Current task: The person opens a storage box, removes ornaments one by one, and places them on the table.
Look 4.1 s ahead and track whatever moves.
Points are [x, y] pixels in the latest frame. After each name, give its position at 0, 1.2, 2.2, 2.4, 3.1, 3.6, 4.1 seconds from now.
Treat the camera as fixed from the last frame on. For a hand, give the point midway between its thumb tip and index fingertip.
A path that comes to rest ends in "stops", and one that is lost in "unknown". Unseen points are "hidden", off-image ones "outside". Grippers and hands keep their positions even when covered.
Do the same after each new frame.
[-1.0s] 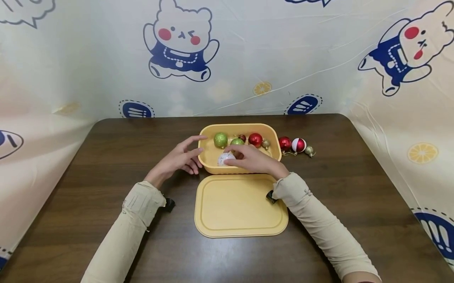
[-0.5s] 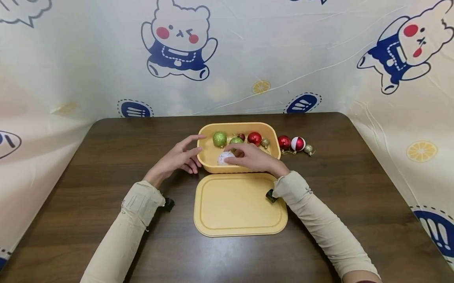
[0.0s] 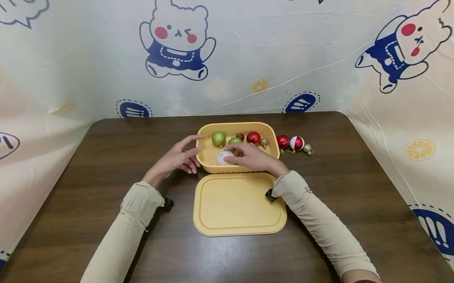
white speckled ball ornament: [225, 159] [226, 158] [242, 153] [244, 153] [254, 151] [265, 150] [274, 142]
right hand: [217, 156] [219, 155] [233, 151] [236, 150] [245, 148] [259, 146] [270, 138]

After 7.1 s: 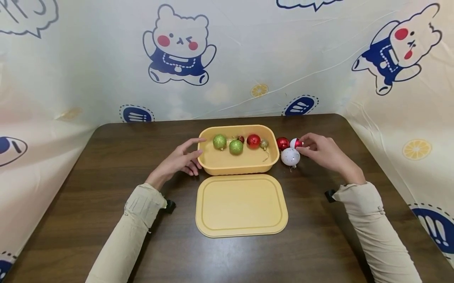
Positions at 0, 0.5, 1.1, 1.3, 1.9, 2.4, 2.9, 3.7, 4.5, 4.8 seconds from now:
right hand: [292, 146] [282, 141] [261, 135] [256, 138] [253, 148] [252, 148] [250, 149] [251, 147] [260, 140] [259, 143]

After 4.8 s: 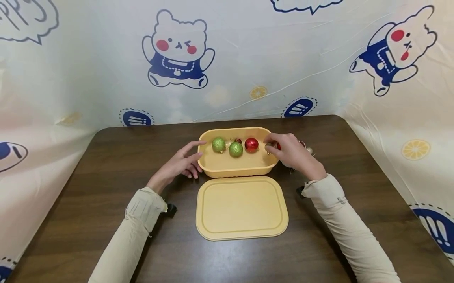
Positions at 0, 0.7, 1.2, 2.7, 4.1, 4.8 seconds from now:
small gold ball ornament: [269, 145] [278, 144] [297, 146] [304, 159] hidden [304, 160]
right hand: [258, 145] [268, 145] [289, 145] [300, 155] [251, 137] [240, 148]

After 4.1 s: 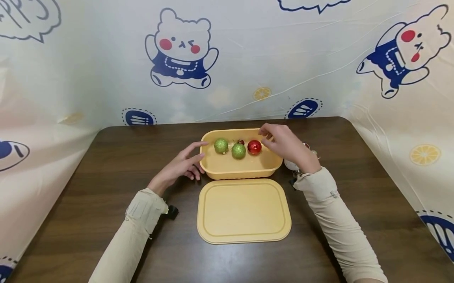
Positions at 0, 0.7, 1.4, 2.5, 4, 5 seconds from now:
shiny red ball ornament: [254, 147] [255, 149] [257, 149] [275, 143] [302, 151] [309, 167]
right hand: [254, 138] [243, 149] [243, 150] [263, 142] [294, 152] [302, 167]

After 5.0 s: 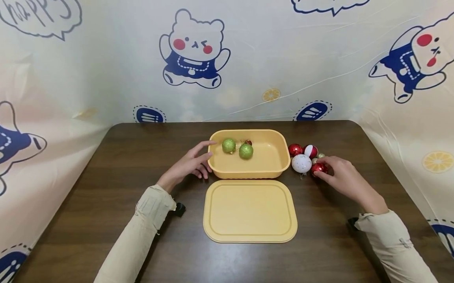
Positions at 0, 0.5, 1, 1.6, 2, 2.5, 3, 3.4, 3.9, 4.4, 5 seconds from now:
right hand: [310, 170] [307, 164] [310, 163] [306, 165] [292, 163] [266, 150] [246, 145] [236, 149] [237, 154] stops

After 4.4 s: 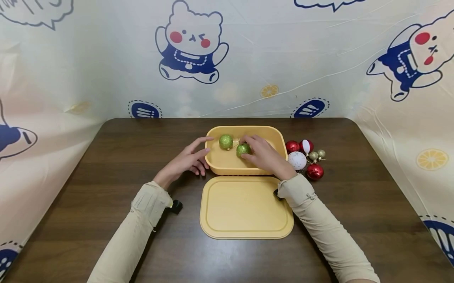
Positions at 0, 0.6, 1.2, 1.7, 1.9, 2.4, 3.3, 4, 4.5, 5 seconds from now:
green glitter ball ornament: [243, 151] [244, 151] [244, 150] [243, 147] [246, 143] [254, 139] [275, 153] [300, 155] [330, 154] [328, 161]
right hand: [234, 150] [233, 150] [233, 150] [232, 146] [236, 143] [245, 140] [267, 154] [293, 156] [326, 154] [326, 161]

